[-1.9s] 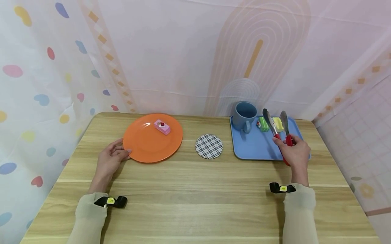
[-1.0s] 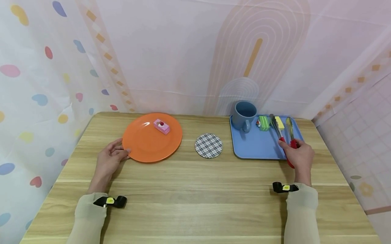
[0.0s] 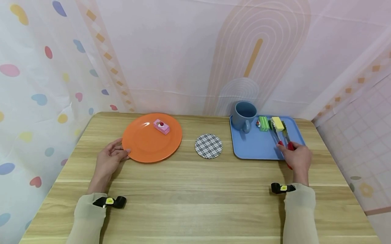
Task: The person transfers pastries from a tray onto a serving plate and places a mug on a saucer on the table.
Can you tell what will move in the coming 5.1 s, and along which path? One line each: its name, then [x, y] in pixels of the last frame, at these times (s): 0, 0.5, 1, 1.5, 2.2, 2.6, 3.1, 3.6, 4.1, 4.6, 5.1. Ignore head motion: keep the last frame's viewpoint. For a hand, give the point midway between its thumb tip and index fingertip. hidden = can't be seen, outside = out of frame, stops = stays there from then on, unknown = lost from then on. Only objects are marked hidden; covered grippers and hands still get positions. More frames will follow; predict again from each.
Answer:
metal tongs with red handles: [285, 142] [285, 142] [284, 142] [284, 141] [286, 138] [286, 136] [286, 134] [285, 132] [282, 131] [277, 130] [271, 129]
yellow cake slice: [277, 123] [277, 124] [277, 123] [277, 122] [278, 117] [278, 115] [277, 111] [275, 106] [272, 104] [266, 104] [259, 102]
right hand: [274, 144] [274, 144] [274, 143] [274, 141] [275, 138] [276, 136] [276, 133] [275, 130] [272, 129] [267, 128] [261, 127]

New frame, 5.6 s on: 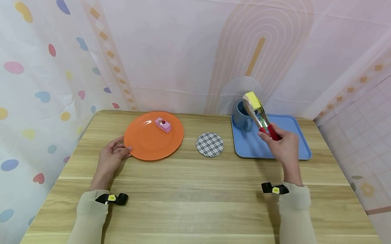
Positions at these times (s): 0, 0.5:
metal tongs with red handles: [266, 127] [257, 129]
yellow cake slice: [252, 101] [242, 102]
right hand: [255, 127] [245, 128]

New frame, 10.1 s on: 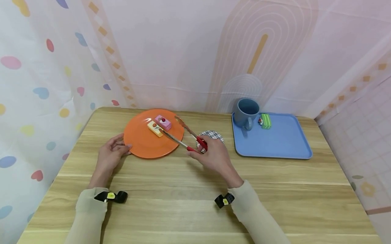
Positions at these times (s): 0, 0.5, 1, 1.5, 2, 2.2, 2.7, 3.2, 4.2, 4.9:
metal tongs with red handles: [193, 144] [201, 142] [209, 139] [216, 136] [222, 134] [224, 133] [232, 131] [241, 129] [262, 126] [276, 128]
right hand: [184, 147] [191, 145] [198, 140] [206, 137] [211, 135] [214, 134] [221, 132] [229, 129] [250, 126] [265, 127]

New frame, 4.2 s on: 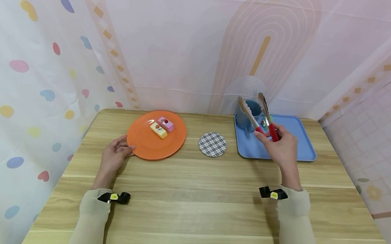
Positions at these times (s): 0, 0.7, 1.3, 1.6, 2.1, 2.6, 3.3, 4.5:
metal tongs with red handles: [265, 128] [279, 129] [283, 132] [284, 133] [284, 136] [283, 137] [279, 140] [278, 142]
right hand: [253, 127] [268, 128] [273, 130] [274, 132] [274, 135] [272, 137] [270, 140] [267, 143]

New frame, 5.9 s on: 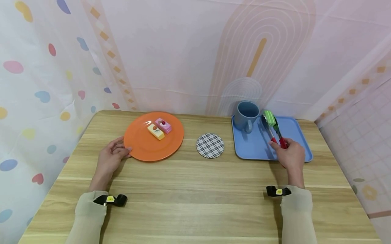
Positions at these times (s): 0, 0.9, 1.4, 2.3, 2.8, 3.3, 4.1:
metal tongs with red handles: [277, 140] [280, 135] [281, 133] [272, 131] [265, 132] [259, 134] [245, 135]
green striped cake slice: [269, 119] [272, 111] [272, 108] [262, 104] [252, 105] [244, 107] [229, 110]
right hand: [267, 140] [270, 136] [270, 133] [261, 131] [253, 132] [247, 134] [234, 137]

